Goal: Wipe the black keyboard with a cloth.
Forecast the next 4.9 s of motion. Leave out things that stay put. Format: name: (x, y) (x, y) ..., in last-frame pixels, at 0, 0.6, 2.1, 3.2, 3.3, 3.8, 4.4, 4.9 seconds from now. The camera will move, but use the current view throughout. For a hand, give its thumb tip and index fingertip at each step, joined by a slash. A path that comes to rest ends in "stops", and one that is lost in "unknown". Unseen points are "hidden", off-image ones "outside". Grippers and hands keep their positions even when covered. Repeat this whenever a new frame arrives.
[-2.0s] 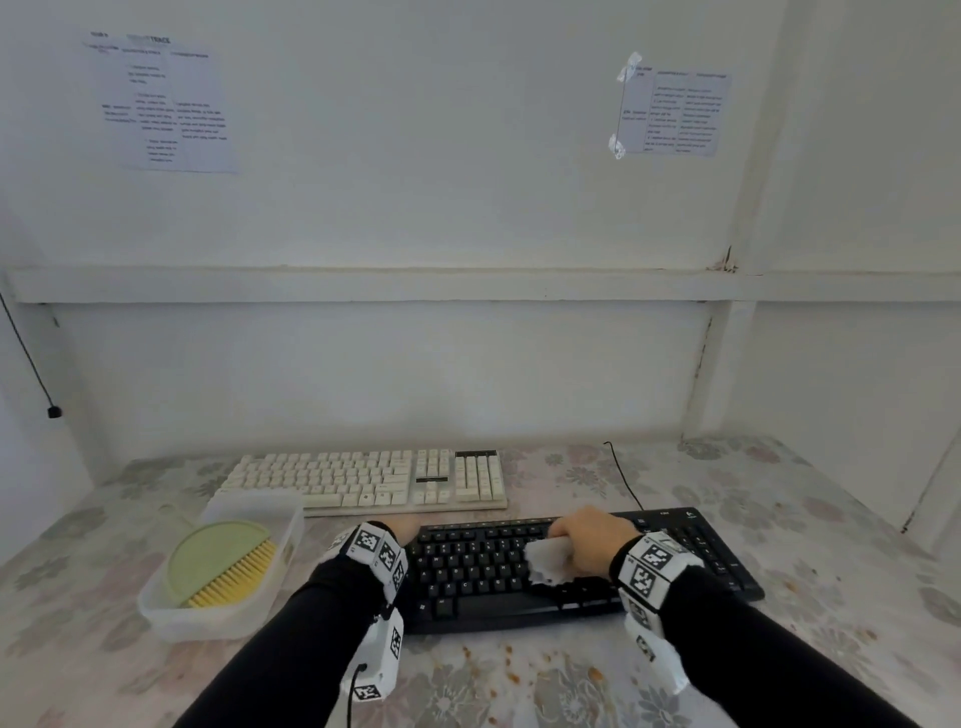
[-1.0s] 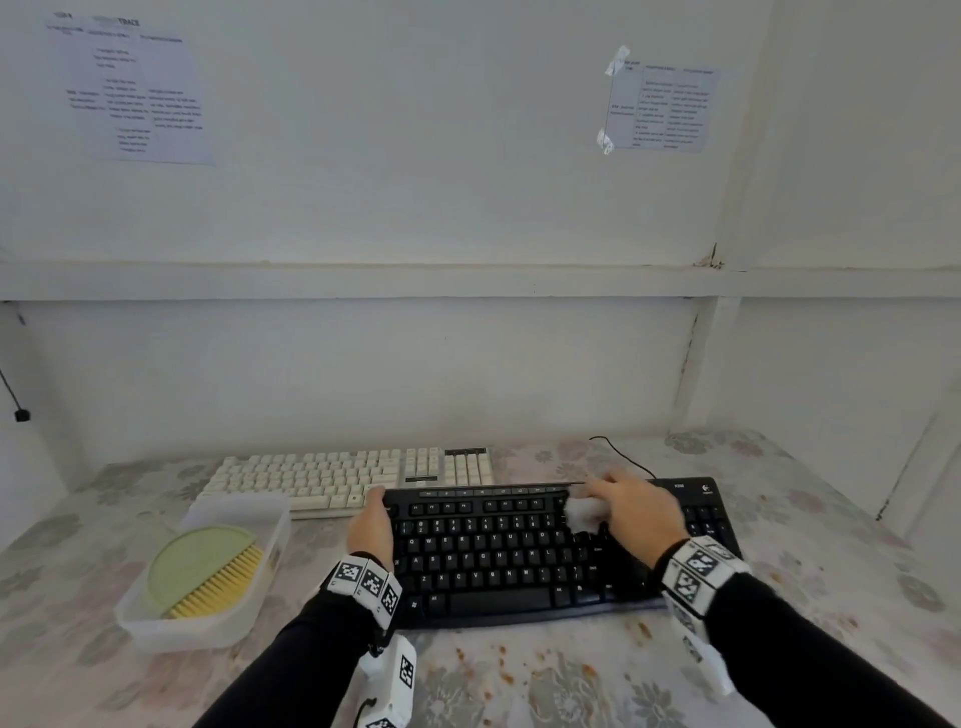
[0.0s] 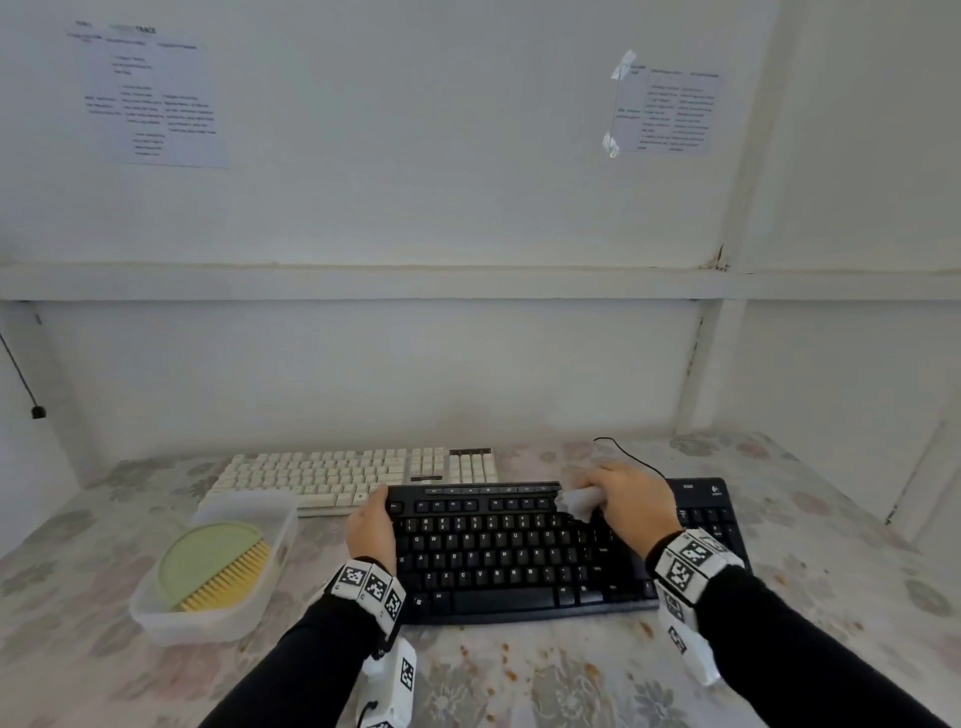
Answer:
grey cloth: (578, 501) (485, 488) (578, 495) (408, 565) (431, 570) (605, 546) (484, 556) (722, 533)
left hand: (387, 488)/(401, 498) (388, 480)/(404, 493) (385, 486)/(404, 493) (383, 487)/(416, 512) (381, 486)/(419, 510) (380, 481)/(413, 504) (377, 475)/(404, 503) (376, 480)/(405, 500)
right hand: (604, 493)/(576, 482) (497, 494)/(492, 458) (603, 502)/(583, 479) (425, 567)/(409, 539) (445, 572)/(429, 545) (617, 549)/(599, 536) (503, 552)/(481, 532) (748, 541)/(714, 528)

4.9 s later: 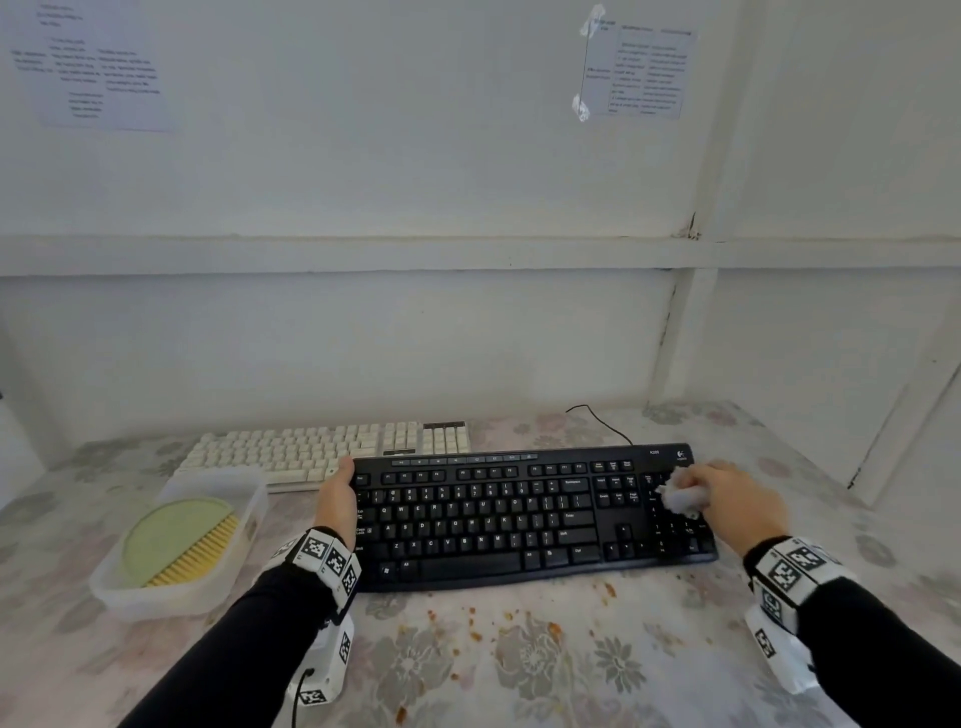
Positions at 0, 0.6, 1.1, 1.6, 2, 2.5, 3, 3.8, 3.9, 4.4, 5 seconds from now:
grey cloth: (683, 495) (377, 517) (407, 570) (604, 544) (423, 565) (527, 570) (666, 515) (687, 444) (662, 440) (667, 442) (625, 470)
left hand: (345, 453)/(376, 473) (352, 459)/(383, 478) (353, 460)/(388, 480) (346, 453)/(363, 475) (343, 452)/(358, 474) (346, 453)/(357, 474) (343, 454)/(354, 476) (340, 453)/(357, 474) (337, 455)/(353, 477) (341, 449)/(361, 471) (343, 451)/(358, 469)
right hand: (707, 502)/(675, 491) (400, 521)/(382, 497) (440, 560)/(415, 551) (609, 531)/(593, 534) (443, 564)/(411, 552) (530, 574)/(510, 568) (679, 512)/(661, 508) (697, 455)/(700, 446) (662, 449)/(671, 440) (665, 453)/(672, 443) (646, 472)/(619, 455)

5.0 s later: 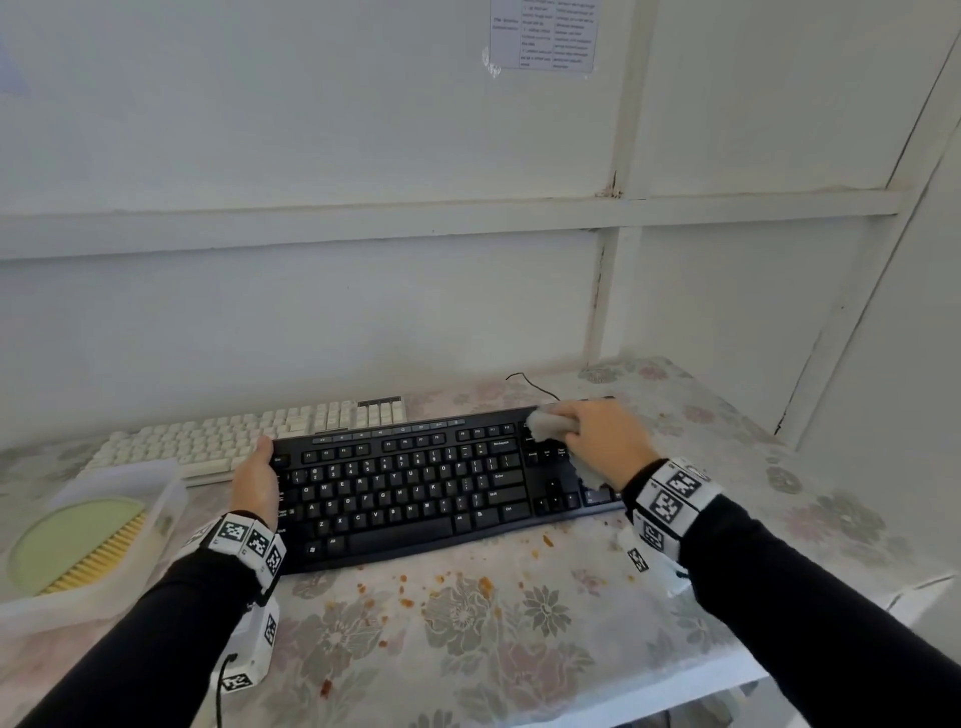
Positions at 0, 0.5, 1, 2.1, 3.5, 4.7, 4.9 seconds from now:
grey cloth: (550, 426) (593, 425) (592, 426) (594, 412) (591, 424) (537, 453) (541, 498)
right hand: (568, 425)/(544, 412) (615, 435)/(605, 418) (604, 437)/(602, 431) (598, 424)/(602, 405) (606, 455)/(601, 424) (540, 455)/(537, 439) (550, 496)/(536, 492)

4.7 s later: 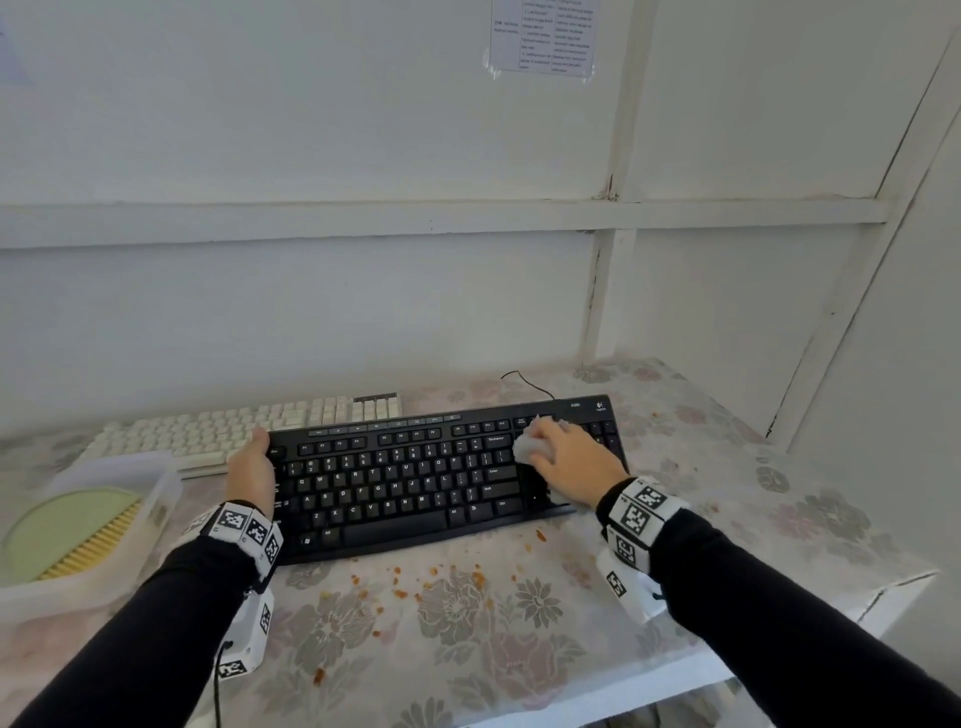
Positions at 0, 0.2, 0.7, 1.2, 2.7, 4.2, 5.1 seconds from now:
grey cloth: (532, 449) (535, 493) (472, 425) (423, 432) (318, 522) (280, 434) (335, 537)
left hand: (247, 425)/(263, 446) (252, 425)/(274, 446) (254, 423)/(284, 444) (255, 426)/(281, 453) (263, 429)/(300, 446) (257, 429)/(304, 438) (261, 438)/(305, 441)
right hand: (534, 450)/(532, 435) (543, 490)/(530, 487) (478, 434)/(487, 404) (433, 442)/(426, 415) (335, 520)/(320, 506) (299, 450)/(276, 426) (364, 548)/(355, 538)

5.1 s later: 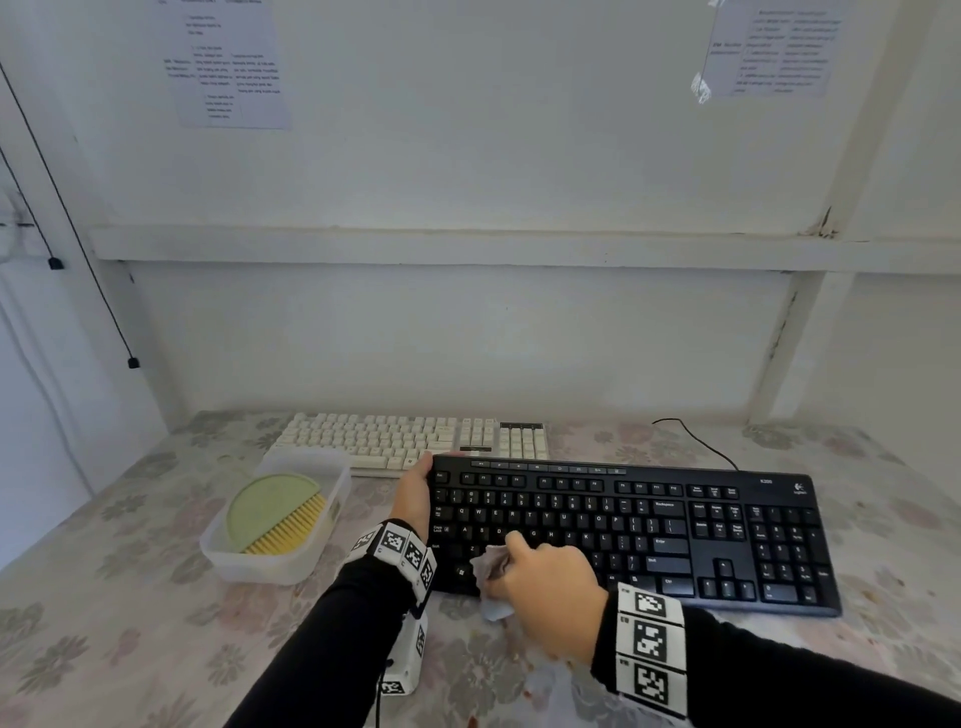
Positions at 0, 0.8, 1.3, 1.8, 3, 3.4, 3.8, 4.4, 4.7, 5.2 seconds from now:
grey cloth: (493, 578) (536, 475) (710, 488) (680, 455) (788, 507) (586, 468) (452, 524) (695, 539) (811, 544) (470, 538)
left hand: (426, 456)/(465, 466) (425, 445)/(449, 465) (421, 451)/(426, 465) (424, 443)/(439, 459) (425, 446)/(434, 462) (423, 452)/(431, 471) (438, 455)/(471, 489) (427, 451)/(433, 466) (424, 449)/(438, 463) (430, 449)/(453, 470)
right hand: (522, 599)/(510, 582) (561, 485)/(528, 462) (744, 503)/(709, 474) (700, 479)/(692, 440) (832, 522)/(792, 496) (615, 486)/(580, 452) (470, 627)/(442, 572) (700, 544)/(683, 546) (818, 556)/(804, 549) (500, 555)/(466, 523)

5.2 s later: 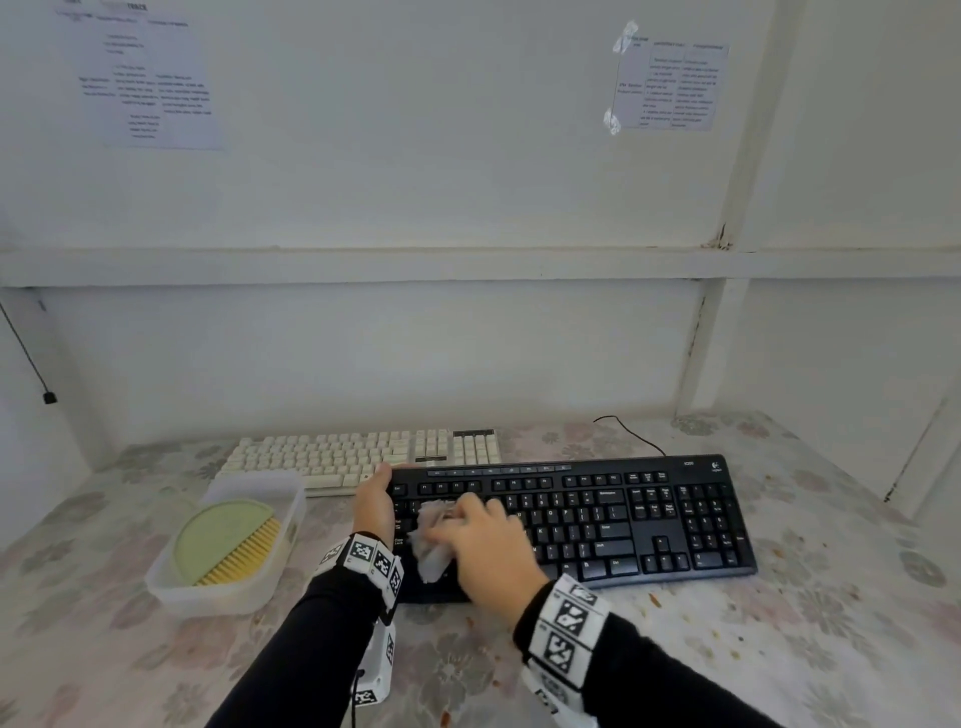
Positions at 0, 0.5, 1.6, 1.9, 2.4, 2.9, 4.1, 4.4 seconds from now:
black keyboard: (568, 525) (568, 526) (566, 527) (566, 526) (562, 529) (551, 537) (550, 535) (571, 532)
grey cloth: (432, 542) (532, 551) (438, 551) (431, 583) (621, 572) (749, 531) (641, 522) (465, 572)
left hand: (387, 461)/(410, 481) (387, 460)/(412, 474) (387, 464)/(418, 483) (389, 466)/(421, 482) (390, 469)/(420, 489) (383, 478)/(377, 507) (424, 546)/(394, 494) (428, 613)/(397, 514)
right hand: (462, 554)/(428, 528) (535, 554)/(521, 552) (457, 560)/(425, 546) (462, 600)/(431, 578) (623, 573)/(616, 578) (763, 533)/(748, 539) (660, 512)/(649, 514) (483, 569)/(479, 562)

